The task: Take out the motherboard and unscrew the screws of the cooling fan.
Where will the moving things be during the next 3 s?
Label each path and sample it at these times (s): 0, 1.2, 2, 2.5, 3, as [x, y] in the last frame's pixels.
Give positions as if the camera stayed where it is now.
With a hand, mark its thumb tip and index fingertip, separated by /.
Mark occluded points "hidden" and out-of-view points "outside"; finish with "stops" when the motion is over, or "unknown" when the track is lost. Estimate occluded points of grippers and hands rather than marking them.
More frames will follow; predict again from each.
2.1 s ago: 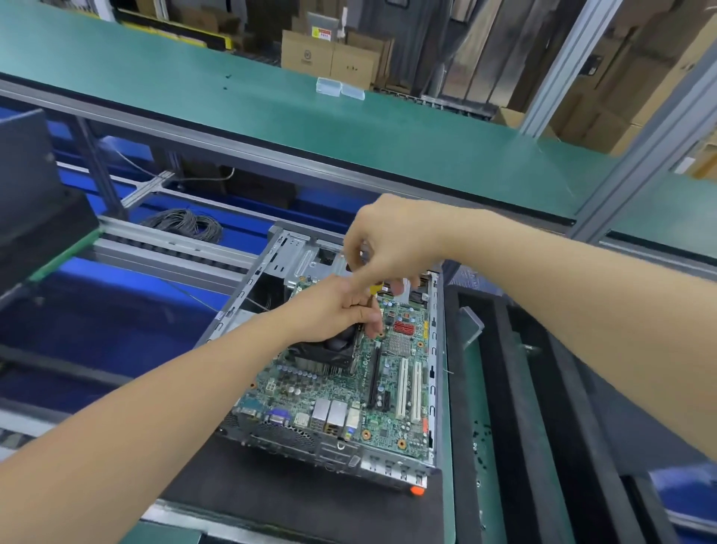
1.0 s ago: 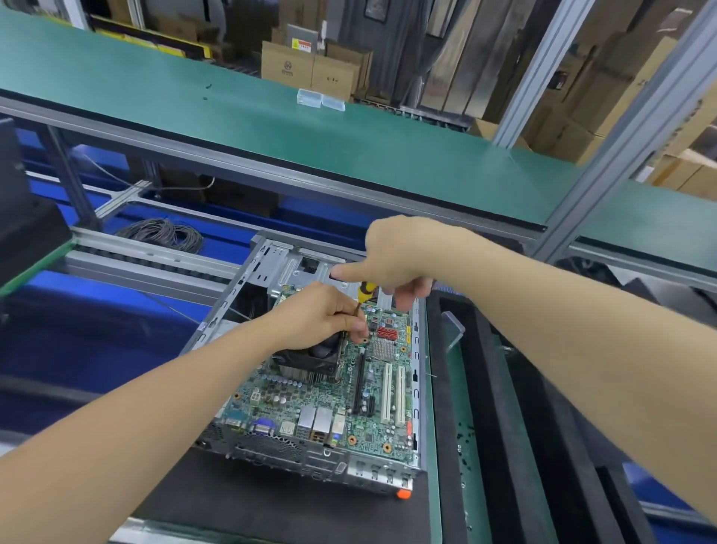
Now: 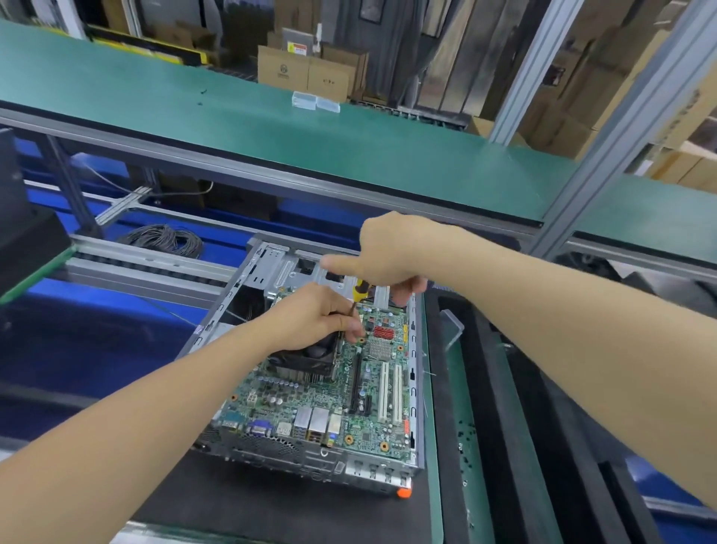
yellow and black screwdriver: [360, 293] [298, 271] [273, 307] [269, 309] [264, 294]
left hand: [360, 319]/[358, 335] [282, 309]/[308, 299] [269, 378]/[279, 311] stops
right hand: [322, 262]/[385, 283] [287, 260]/[309, 253] [261, 301]/[275, 293] [255, 300]/[272, 291] [254, 304]/[265, 289]

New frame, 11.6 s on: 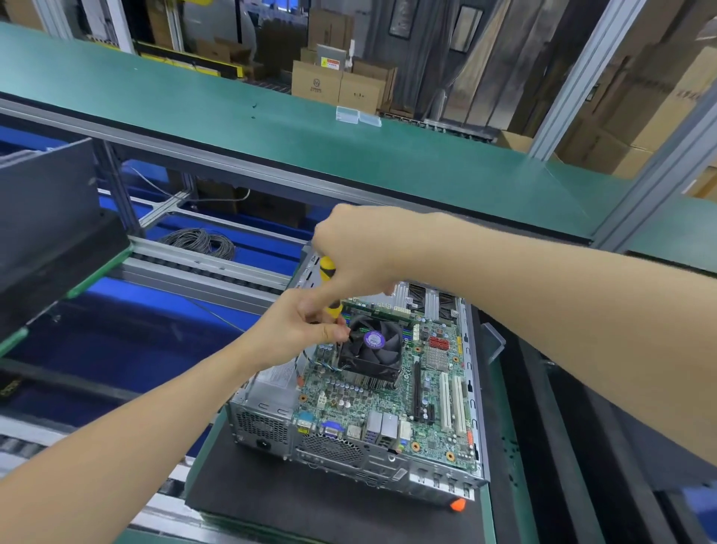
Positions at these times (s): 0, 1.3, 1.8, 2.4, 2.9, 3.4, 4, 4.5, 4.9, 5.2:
yellow and black screwdriver: [333, 305] [341, 302] [340, 306] [347, 308] [341, 308] [348, 301] [340, 310] [363, 252] [360, 272] [354, 283]
left hand: [351, 335]/[352, 312] [343, 314]/[367, 297] [357, 321]/[341, 317] [339, 319]/[360, 305] [341, 332]/[344, 329] [350, 319]/[360, 327] [347, 328]/[340, 321] [333, 294]/[349, 286] [340, 337]/[339, 332] [341, 332]/[341, 331]
right hand: [296, 302]/[343, 276] [324, 272]/[352, 275] unknown

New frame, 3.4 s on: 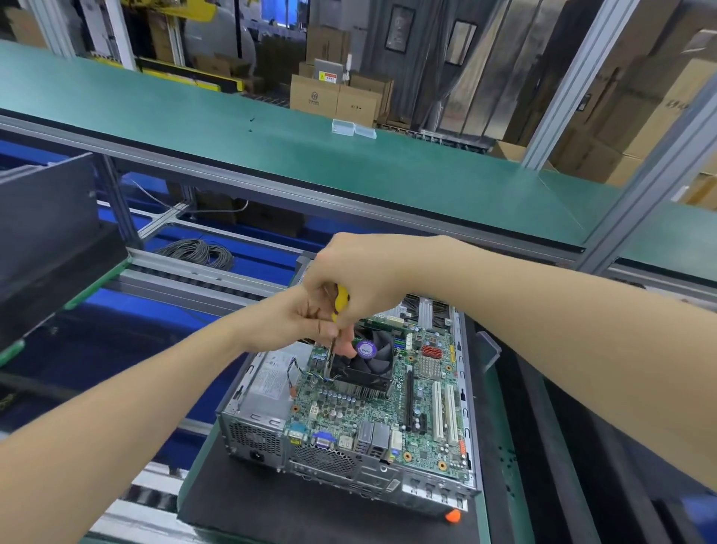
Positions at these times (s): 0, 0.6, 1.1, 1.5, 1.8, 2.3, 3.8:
yellow and black screwdriver: [338, 311] [330, 320] [352, 263] [350, 282] [345, 293] [344, 294] [336, 297]
left hand: [340, 329]/[351, 337] [338, 338]/[331, 330] [325, 304]/[340, 296] [332, 347]/[332, 341] [334, 342]/[333, 341] [333, 341]/[333, 340] [333, 301]/[355, 295]
right hand: [327, 334]/[334, 310] [327, 316]/[329, 307] [351, 245]/[357, 253] [351, 265]/[357, 272] [344, 276]/[350, 283] [343, 283]/[345, 283] [324, 276]/[347, 279]

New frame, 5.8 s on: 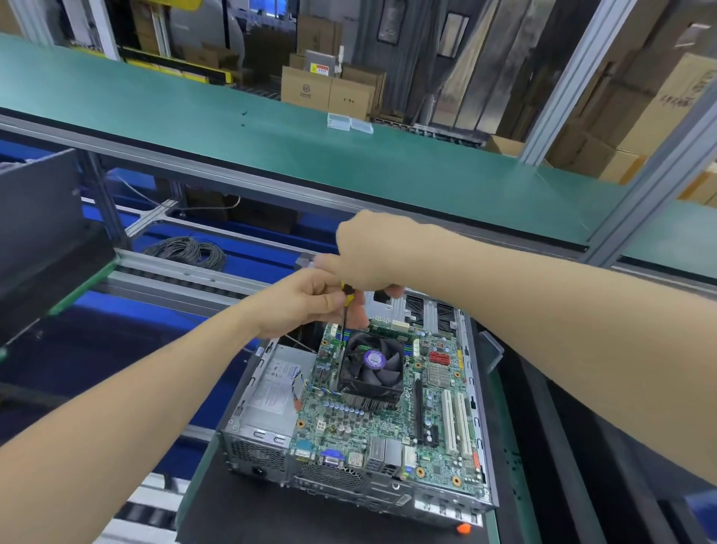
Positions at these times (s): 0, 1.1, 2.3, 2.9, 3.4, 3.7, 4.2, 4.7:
left hand: [345, 295]/[363, 300] [349, 298]/[371, 293] [346, 300]/[366, 301] [352, 315]/[365, 309] [345, 300]/[369, 312] [357, 306]/[366, 297] [343, 308]/[360, 307] [344, 296]/[373, 301]
right hand: [319, 256]/[358, 268] [330, 266]/[363, 279] [335, 262]/[353, 272] [344, 301]/[353, 292] [321, 257]/[358, 269] [339, 283]/[368, 279] [339, 289]/[337, 285] [336, 263]/[355, 272]

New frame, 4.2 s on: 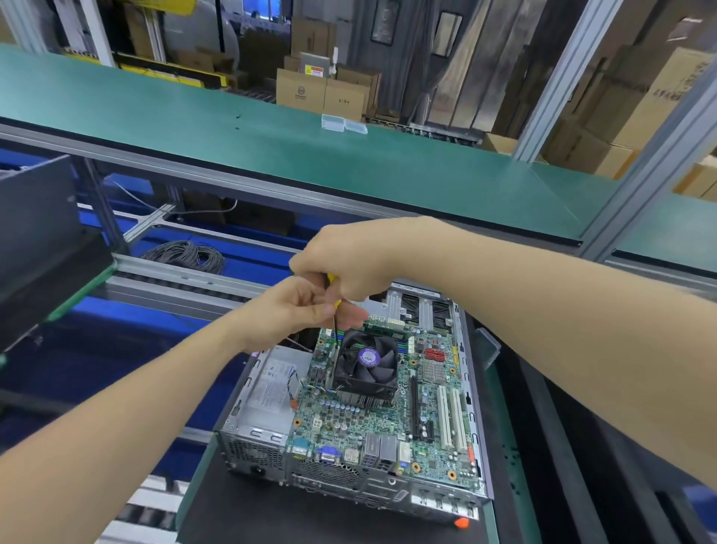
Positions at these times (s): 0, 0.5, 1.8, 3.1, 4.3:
yellow and black screwdriver: [335, 298] [339, 297] [340, 298] [340, 297] [439, 306]
left hand: [336, 306]/[354, 305] [338, 295]/[367, 299] [341, 296]/[369, 297] [343, 304]/[361, 290] [379, 407]/[389, 338]
right hand: [332, 288]/[329, 284] [329, 263]/[348, 271] [332, 264]/[348, 267] [333, 272]/[351, 279] [433, 280]/[444, 281]

